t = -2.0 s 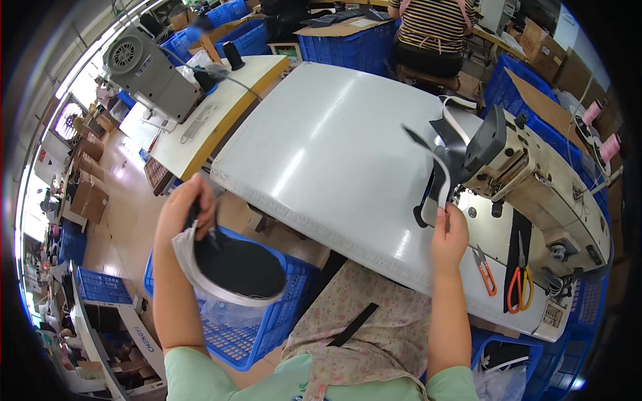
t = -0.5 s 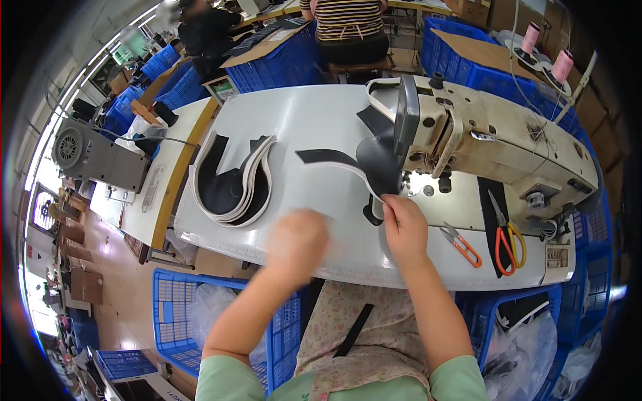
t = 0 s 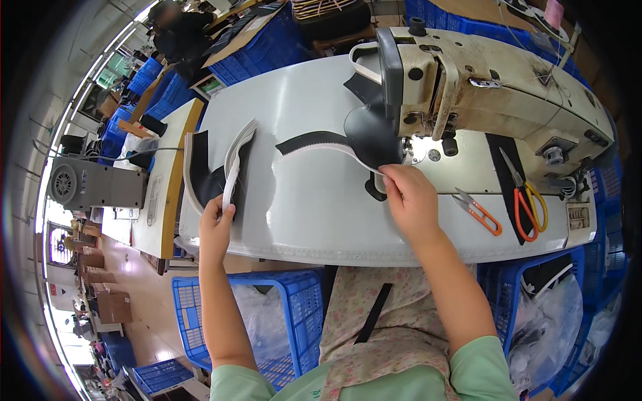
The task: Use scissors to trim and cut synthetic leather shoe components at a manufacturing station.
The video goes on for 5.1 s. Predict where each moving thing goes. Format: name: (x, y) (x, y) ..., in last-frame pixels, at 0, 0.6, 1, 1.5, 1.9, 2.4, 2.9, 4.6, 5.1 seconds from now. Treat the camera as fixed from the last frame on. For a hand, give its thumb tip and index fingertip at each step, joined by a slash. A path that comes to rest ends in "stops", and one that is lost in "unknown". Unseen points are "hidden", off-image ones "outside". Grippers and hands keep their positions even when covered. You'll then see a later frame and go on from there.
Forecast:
chain of black leather pieces joined by white tape: (367, 135) (369, 135) (362, 121) stops
large scissors with orange and yellow handles: (525, 197) (525, 197) (525, 197) (528, 214) (321, 235) (259, 199) (252, 203) hidden (262, 209)
left hand: (231, 206)/(228, 198) (229, 207)/(229, 204) (217, 212)/(217, 210) (226, 207)/(228, 206) (228, 209)/(231, 207) (232, 209)/(234, 211) (235, 210)/(236, 213) stops
right hand: (390, 177)/(387, 171) (391, 179)/(390, 163) (482, 201)/(488, 189) (535, 239)/(543, 224) (345, 245)/(355, 216) (283, 202)/(294, 186) (278, 205)/(286, 187) (284, 204)/(282, 202) (285, 208)/(296, 195)

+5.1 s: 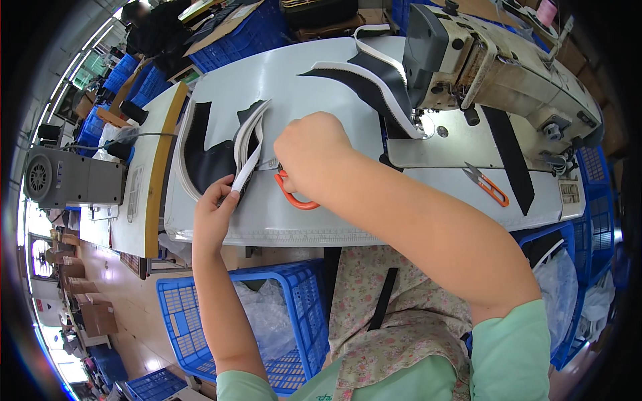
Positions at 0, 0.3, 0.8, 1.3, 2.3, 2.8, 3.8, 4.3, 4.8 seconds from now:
stack of curved black leather pieces with white edging: (219, 160) (218, 160) (228, 153) (231, 140) stops
chain of black leather pieces joined by white tape: (383, 87) (383, 87) (383, 87) (383, 87) (373, 102) (378, 102) (325, 111) (332, 102) (333, 101)
large scissors with orange and yellow handles: (285, 176) (284, 206) (358, 266) (457, 213) (499, 153) stops
small orange thread snips: (487, 184) (487, 184) (487, 184) (487, 184) (487, 184) (487, 184) (481, 181) (404, 145) (387, 136)
left hand: (235, 193)/(236, 196) (233, 192)/(235, 195) (245, 195)/(238, 193) (395, 142)/(406, 119) (399, 159)/(399, 150) (397, 155)/(398, 145) (315, 158)/(329, 142) (331, 146)/(336, 129) (335, 146)/(339, 128)
right hand: (298, 183)/(310, 168) (303, 206)/(309, 195) (369, 274)/(386, 252) (450, 235)/(459, 217) (397, 131)/(452, 92) (422, 127)/(435, 101) (493, 197)/(494, 182) (414, 155)/(413, 153) (393, 142)/(397, 137)

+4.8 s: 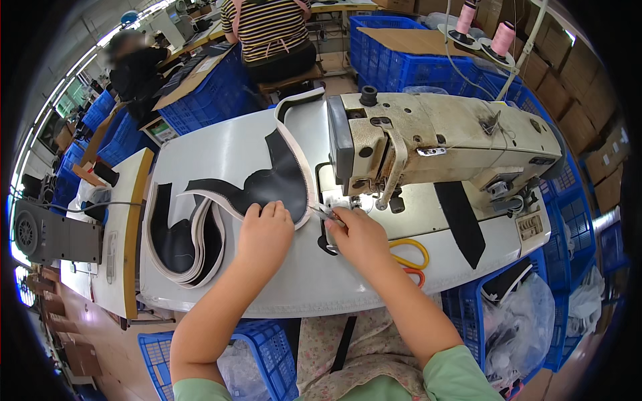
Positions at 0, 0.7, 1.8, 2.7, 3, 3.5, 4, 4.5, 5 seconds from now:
chain of black leather pieces joined by white tape: (275, 185) (277, 187) (242, 186) (229, 196) (230, 194) (231, 194) (231, 195) (227, 199) (237, 203)
small orange thread snips: (327, 215) (332, 211) (310, 231) (222, 259) (224, 256) (228, 257) (221, 254) (277, 264) (270, 269)
left hand: (279, 229)/(282, 212) (271, 225)/(280, 211) (207, 247)/(217, 229) (206, 305)/(202, 295) (207, 305)/(203, 295) (206, 305)/(203, 294) (208, 306)/(205, 295) (204, 305)/(204, 295) (211, 307)/(220, 290)
right hand: (332, 223)/(337, 215) (332, 221)/(339, 215) (316, 243)/(313, 233) (229, 273)/(224, 258) (230, 269)/(224, 254) (231, 269)/(228, 254) (228, 263)/(221, 251) (280, 276)/(272, 265) (267, 293)/(271, 281)

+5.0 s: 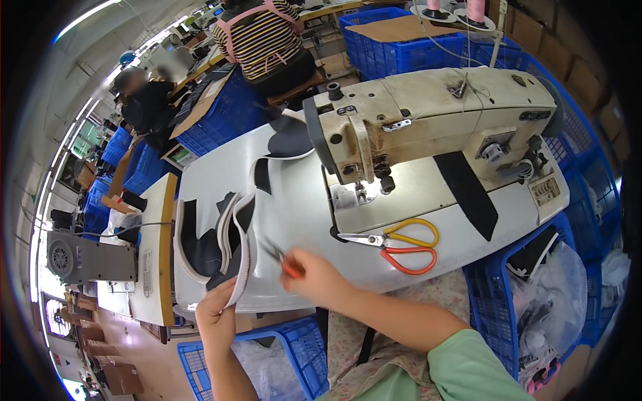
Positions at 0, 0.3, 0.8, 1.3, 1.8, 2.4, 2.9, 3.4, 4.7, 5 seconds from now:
chain of black leather pieces joined by white tape: (248, 206) (251, 230) (269, 235) (271, 237) (285, 263) (277, 328) (299, 288) (311, 274) (325, 267) (327, 267)
large scissors with orange and yellow handles: (395, 245) (395, 245) (395, 245) (395, 245) (391, 246) (284, 290) (306, 368) (310, 384) (359, 361) (385, 356)
small orange thread snips: (284, 261) (401, 251) (474, 187) (503, 192) (510, 196) stops
left hand: (234, 300)/(240, 283) (237, 308)/(248, 290) (261, 310)/(272, 293) (264, 309)/(276, 291) (287, 343)/(295, 329) outside/(296, 400) (265, 368)/(270, 351) (287, 339)/(304, 339) (311, 345)/(301, 346) (317, 343)/(306, 344)
right hand: (284, 284)/(287, 273) (401, 253)/(401, 240) (476, 196)/(480, 182) (505, 201)/(507, 187) (412, 248)/(413, 234) (283, 314)/(291, 299) (301, 372)/(305, 361) (313, 381)/(312, 371) (373, 366)/(369, 349) (398, 368)/(398, 345)

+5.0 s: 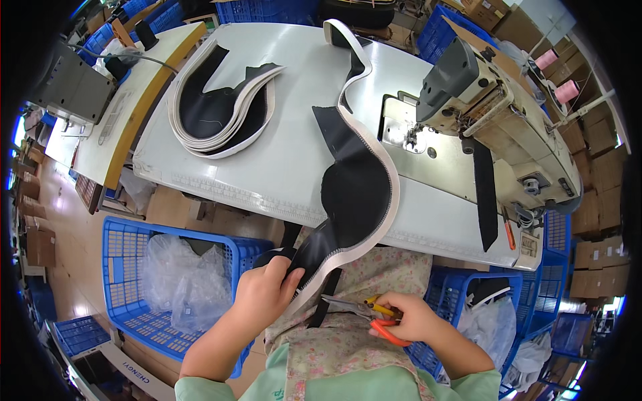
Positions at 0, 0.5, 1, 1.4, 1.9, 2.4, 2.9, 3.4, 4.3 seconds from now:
chain of black leather pieces joined by white tape: (358, 190) (370, 190) (375, 189) (376, 189) (373, 191) (364, 192) (336, 194) (320, 151) (301, 178)
large scissors with orange and yellow handles: (373, 315) (385, 321) (378, 317) (372, 317) (370, 321) (440, 214) (371, 135) (315, 301) (294, 275)
left hand: (302, 273)/(288, 270) (309, 269)/(298, 265) (315, 268)/(309, 263) (318, 267)/(309, 263) (314, 270)/(308, 268) (306, 280)/(299, 276) (259, 298)/(251, 292) (260, 265)/(265, 273) (297, 315)/(292, 303)
right hand: (371, 333)/(377, 308) (384, 344)/(382, 316) (375, 341)/(381, 315) (367, 340)/(377, 317) (364, 341)/(385, 329) (414, 230)/(432, 221) (345, 160)/(357, 155) (312, 298)/(320, 287) (297, 294)/(285, 271)

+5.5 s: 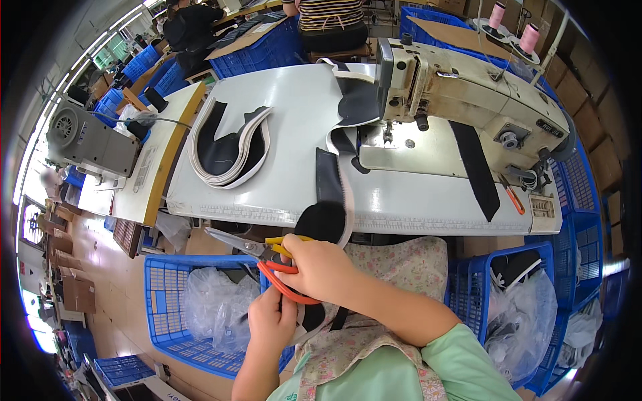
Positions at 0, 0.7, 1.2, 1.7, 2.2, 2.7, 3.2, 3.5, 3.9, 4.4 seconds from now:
chain of black leather pieces joined by white tape: (331, 190) (333, 202) (336, 197) (336, 203) (299, 196) (286, 138) (292, 174) (291, 177) (294, 203) (285, 196)
large scissors with orange and yellow handles: (269, 259) (380, 316) (367, 316) (396, 304) (320, 177) (270, 256) (296, 308) (308, 295) (312, 281) (393, 299)
left hand: (293, 294)/(287, 284) (286, 282)/(294, 284) (285, 288)/(295, 287) (276, 294)/(282, 300) (211, 314)/(235, 324) (209, 296)/(231, 313) (278, 242)/(294, 267) (279, 245)/(295, 259) (302, 270)/(307, 270) (295, 261)/(308, 263)
right hand: (281, 273)/(292, 252) (379, 336)/(382, 326) (365, 333)/(372, 325) (391, 322)/(405, 305) (306, 190)/(318, 192) (293, 263)/(292, 245) (313, 307)/(313, 299) (322, 290)/(322, 279) (327, 284)/(315, 263) (389, 320)/(397, 304)

